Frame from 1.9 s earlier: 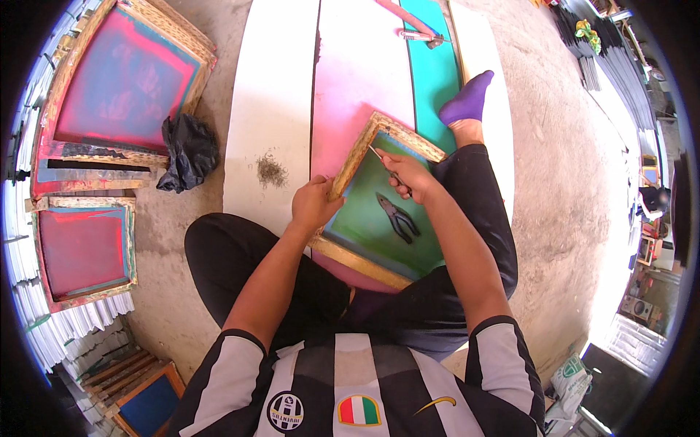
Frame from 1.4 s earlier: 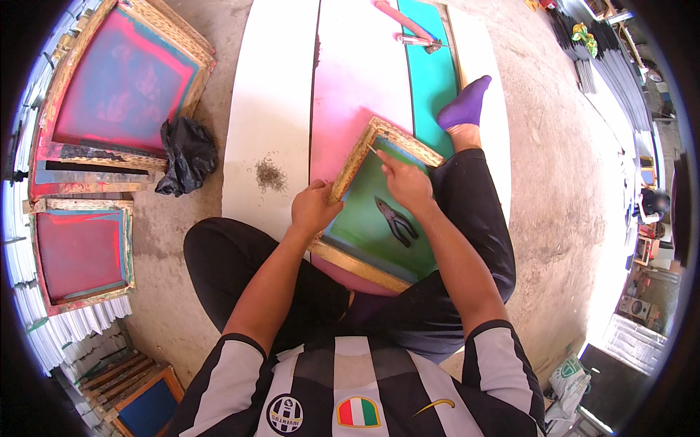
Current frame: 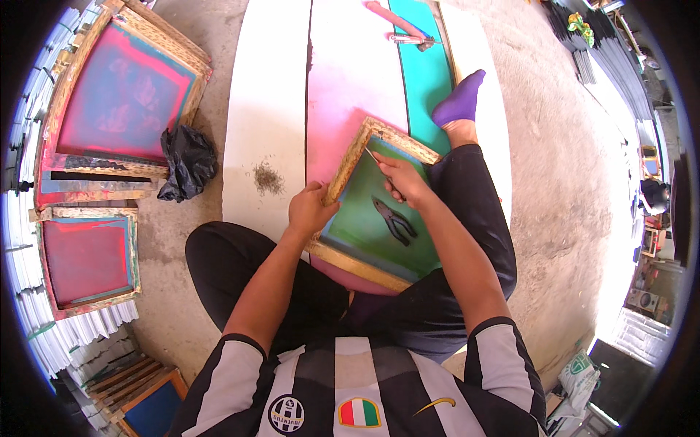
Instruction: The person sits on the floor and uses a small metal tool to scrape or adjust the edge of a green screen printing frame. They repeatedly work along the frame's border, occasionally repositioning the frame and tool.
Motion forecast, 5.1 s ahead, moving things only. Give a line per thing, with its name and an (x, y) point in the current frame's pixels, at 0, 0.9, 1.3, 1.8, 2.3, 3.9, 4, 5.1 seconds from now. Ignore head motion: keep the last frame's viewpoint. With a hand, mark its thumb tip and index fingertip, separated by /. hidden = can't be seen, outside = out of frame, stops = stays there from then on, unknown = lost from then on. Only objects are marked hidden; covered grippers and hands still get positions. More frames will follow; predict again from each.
wooden screen printing frame with green mesh: (381, 208) (378, 207) (382, 207) (389, 203) (403, 213) stops
small metal screwdriver-like tool: (376, 161) (374, 154) (378, 153) (384, 160) (370, 173) (368, 166) (369, 166) (374, 173)
left hand: (337, 204)/(331, 185) (337, 205)/(332, 182) (339, 205)/(333, 181) (342, 198)/(339, 186) (344, 208)/(339, 198) stops
right hand: (384, 163)/(377, 153) (381, 167)/(378, 152) (380, 161)/(379, 148) (385, 170)/(386, 157) (369, 185)/(374, 169) (378, 186)/(375, 168) (379, 186)/(376, 168) (380, 179)/(376, 167)

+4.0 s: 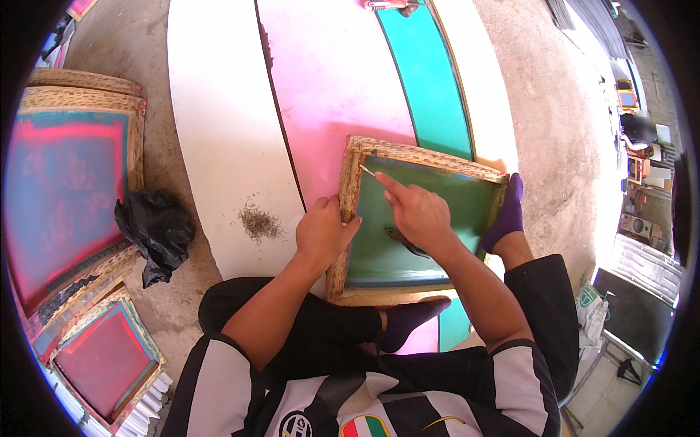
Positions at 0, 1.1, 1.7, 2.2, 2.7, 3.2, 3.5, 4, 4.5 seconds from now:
right hand: (390, 197)/(381, 175) (387, 185)/(377, 168) (393, 195)/(381, 174) (392, 191)/(379, 169) (393, 197)/(377, 171) (384, 190)/(374, 168) (381, 192)/(372, 169) (380, 188)/(371, 169) (381, 186)/(371, 164)

